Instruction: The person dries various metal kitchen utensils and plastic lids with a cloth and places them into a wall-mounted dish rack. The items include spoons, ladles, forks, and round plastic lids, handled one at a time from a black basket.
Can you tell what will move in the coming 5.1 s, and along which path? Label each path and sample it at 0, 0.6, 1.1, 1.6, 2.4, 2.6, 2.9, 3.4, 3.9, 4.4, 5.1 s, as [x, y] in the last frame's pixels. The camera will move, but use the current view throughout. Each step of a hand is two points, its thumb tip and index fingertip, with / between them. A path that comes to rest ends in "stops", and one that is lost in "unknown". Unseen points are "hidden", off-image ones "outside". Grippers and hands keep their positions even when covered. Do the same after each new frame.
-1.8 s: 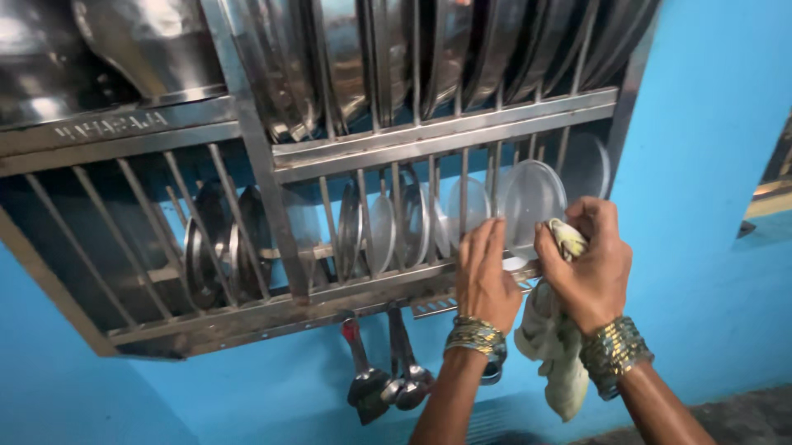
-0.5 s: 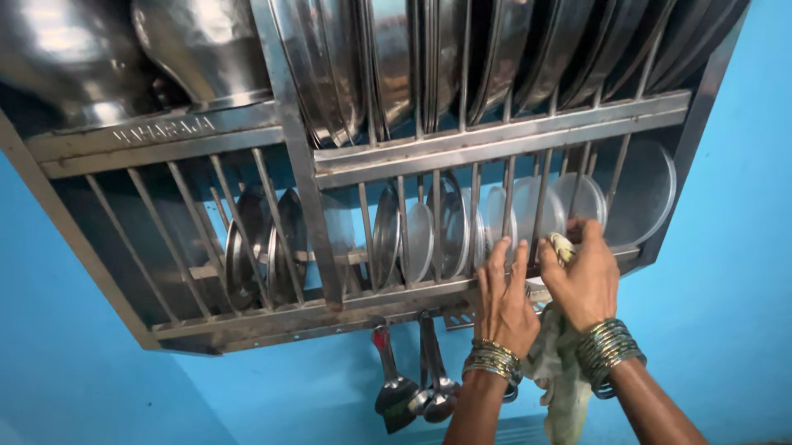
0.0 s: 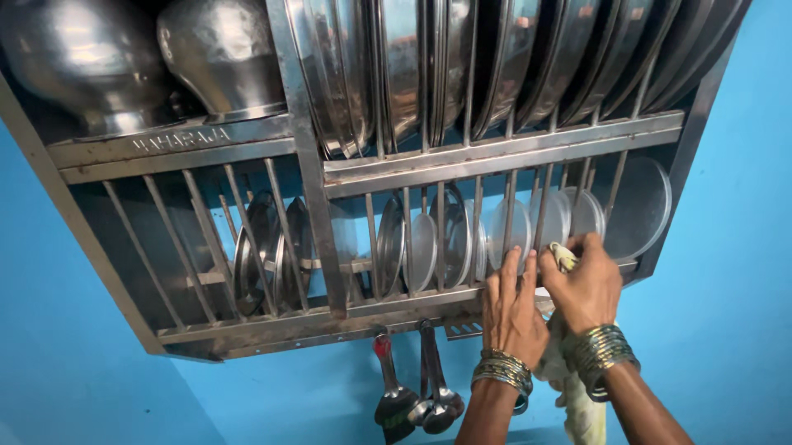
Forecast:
pale yellow drying cloth: [573, 377] [575, 375] [579, 378] [588, 380] [586, 381] [579, 381] [589, 382] [625, 364] [608, 368] [591, 366] [581, 365]
round clear plastic lid: [582, 220] [579, 223] [584, 221] [575, 218] [574, 217] [571, 218] [564, 222] [624, 219] [607, 222] [568, 221] [572, 218]
round translucent plastic lid: [549, 220] [549, 220] [561, 224] [544, 223] [543, 218] [546, 218] [540, 220] [539, 223] [531, 222] [529, 223] [537, 222]
left hand: [530, 306]/[530, 253] [530, 316]/[528, 260] [562, 283]/[556, 232] [564, 266]/[552, 224] [577, 255]/[546, 220] [580, 258]/[547, 221] [579, 258]/[554, 220] [570, 275]/[571, 238] [561, 262]/[549, 229] [571, 266]/[551, 227] [555, 275]/[548, 229]
right hand: [546, 250]/[572, 247] [549, 256]/[573, 239] [568, 265]/[589, 249] [560, 272]/[571, 225] [574, 260]/[577, 222] [577, 258]/[583, 227] [577, 261]/[585, 241] [637, 248]/[652, 244] [623, 254]/[638, 244] [568, 242]/[604, 212] [559, 260]/[568, 227]

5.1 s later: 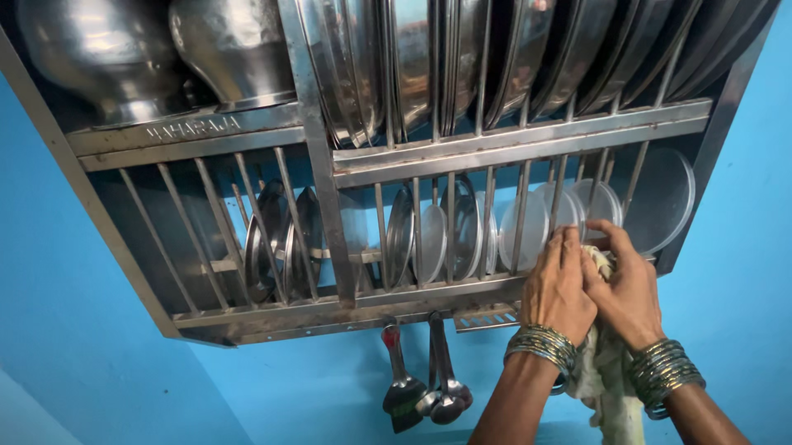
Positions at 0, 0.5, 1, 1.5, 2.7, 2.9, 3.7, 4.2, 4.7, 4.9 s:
pale yellow drying cloth: [604, 365] [599, 371] [618, 421] outside outside outside outside outside outside outside
left hand: [577, 272]/[570, 224] [583, 276]/[580, 230] [612, 324]/[611, 275] outside outside outside outside outside outside outside
right hand: [581, 256]/[591, 221] [589, 269]/[602, 224] [611, 313]/[617, 276] outside outside outside outside outside outside outside

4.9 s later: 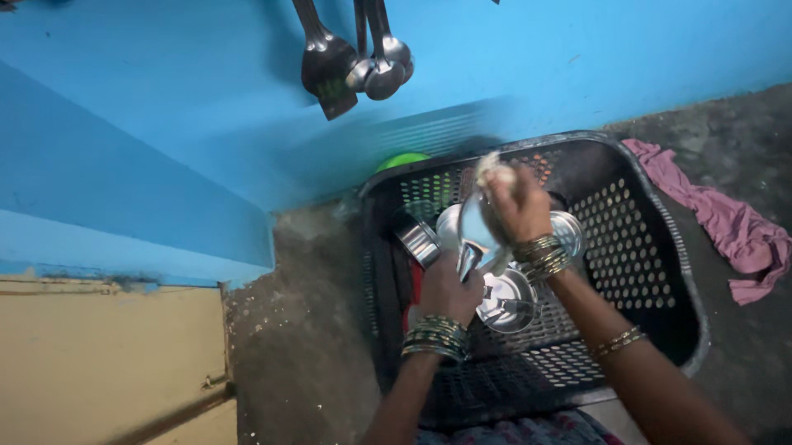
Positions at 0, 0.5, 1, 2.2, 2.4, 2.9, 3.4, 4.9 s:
pale yellow drying cloth: [493, 179] [515, 172] [514, 172] [502, 255] [498, 292] [494, 226] [452, 248] [539, 218]
wide slotted steel serving spoon: [474, 241] [472, 219] [479, 232] [461, 201] [474, 196] [465, 199] [494, 202] [477, 200]
left hand: [475, 267]/[462, 256] [479, 258]/[459, 234] [456, 252]/[439, 262] [472, 228]/[455, 230] [488, 242]/[456, 217] [476, 240]/[458, 226] [508, 266]/[468, 223] [431, 220]/[420, 204]
right hand: [495, 172]/[509, 159] [511, 171]/[512, 164] [532, 166]/[533, 168] [522, 211]/[493, 218] [494, 213]/[480, 227] [523, 204]/[480, 224] [496, 217]/[482, 224] [584, 168]/[553, 175]

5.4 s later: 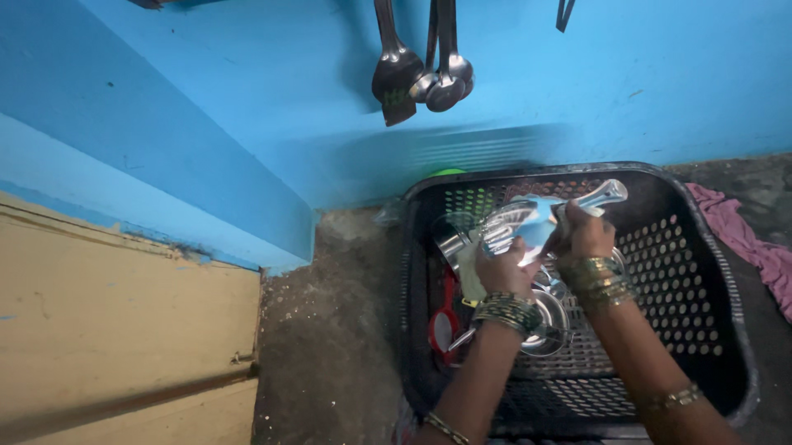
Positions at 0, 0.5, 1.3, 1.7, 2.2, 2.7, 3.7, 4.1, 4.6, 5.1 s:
pale yellow drying cloth: [563, 229] [601, 204] [570, 251] [560, 201] [603, 223] [539, 253] [469, 127] [431, 84] [417, 45] [399, 40]
wide slotted steel serving spoon: [542, 220] [539, 211] [502, 249] [525, 291] [528, 244] [501, 239] [452, 96] [418, 44] [397, 4] outside
red-handled spatula: [395, 66] [395, 66] [395, 66] [395, 66] [395, 66] [395, 66] [395, 66] [395, 66] [403, 8] [418, 24]
left hand: [524, 242]/[502, 234] [498, 225]/[486, 217] [508, 255]/[518, 250] [542, 274]/[535, 250] [529, 254]/[537, 249] [497, 227]/[512, 243] [446, 121]/[447, 116] [408, 64]/[413, 66] outside outside
right hand: [577, 205]/[578, 214] [618, 198]/[619, 192] [603, 233]/[590, 214] [536, 234]/[537, 201] [605, 184]/[624, 166] [531, 255]/[525, 232] [455, 91]/[464, 69] [418, 28]/[423, 17] outside outside

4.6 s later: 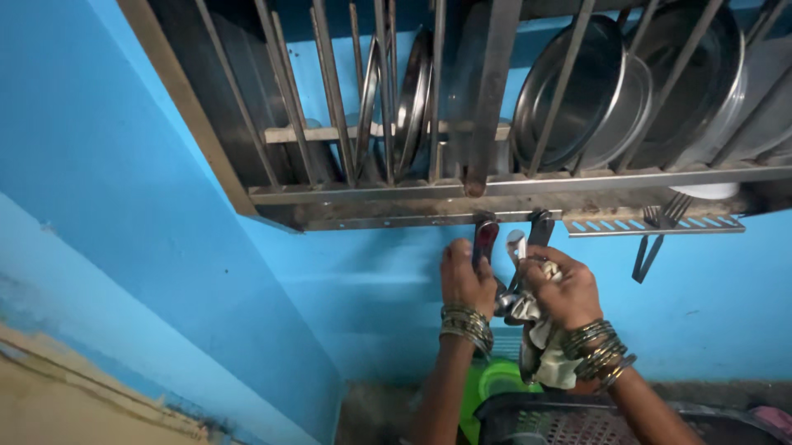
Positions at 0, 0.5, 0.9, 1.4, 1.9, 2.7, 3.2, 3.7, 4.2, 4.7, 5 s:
pale yellow drying cloth: [547, 328] [529, 321] [525, 324] [523, 308] [529, 313] [512, 323] [531, 345] outside outside outside outside
wide slotted steel serving spoon: [522, 290] [506, 282] [505, 282] [505, 268] [494, 260] [497, 268] [485, 256] [525, 312] stops
red-handled spatula: [483, 260] [492, 269] [495, 277] [497, 267] [492, 282] [489, 278] [475, 283] [516, 331] stops
left hand: [484, 260]/[470, 242] [488, 243]/[484, 238] [492, 244]/[490, 231] [493, 245]/[486, 244] [492, 238]/[485, 245] [489, 249]/[491, 236] [492, 271]/[472, 252] outside outside outside outside
right hand: [527, 267]/[527, 254] [502, 252]/[505, 242] [500, 257]/[507, 245] [504, 248]/[505, 235] [495, 239]/[502, 226] [493, 254]/[504, 250] [525, 301]/[538, 291] outside outside outside outside

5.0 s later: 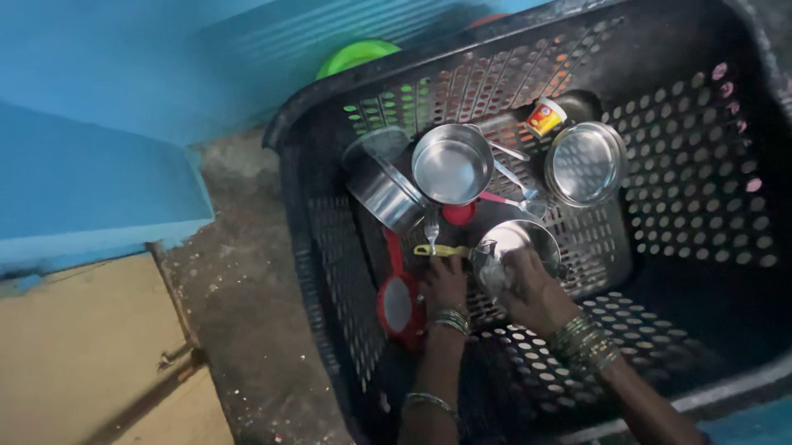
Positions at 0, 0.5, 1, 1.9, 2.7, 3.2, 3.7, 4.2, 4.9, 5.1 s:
pale yellow drying cloth: [497, 272] [562, 265] [572, 347] [601, 332] [641, 405] [527, 266] [564, 399] [528, 393] [454, 444] outside
small steel spoon: hidden [447, 241] [553, 302] [576, 295] [626, 214] [635, 192] [516, 307] [527, 306] [428, 229] [418, 232]
left hand: [454, 273]/[447, 263] [466, 246]/[456, 245] [572, 390]/[561, 346] [560, 312]/[553, 322] [584, 248]/[549, 232] [539, 331]/[466, 247] [492, 270]/[503, 226] [479, 243]/[515, 207] [356, 140]/[384, 146] [334, 103]/[335, 104]
right hand: [497, 292]/[505, 257] [598, 279]/[585, 261] [596, 422]/[558, 341] [638, 301]/[603, 274] [780, 314]/[652, 277] [618, 218]/[567, 218] [612, 340]/[508, 306] [541, 321]/[495, 312] [476, 394]/[456, 327] [536, 437]/[510, 340]

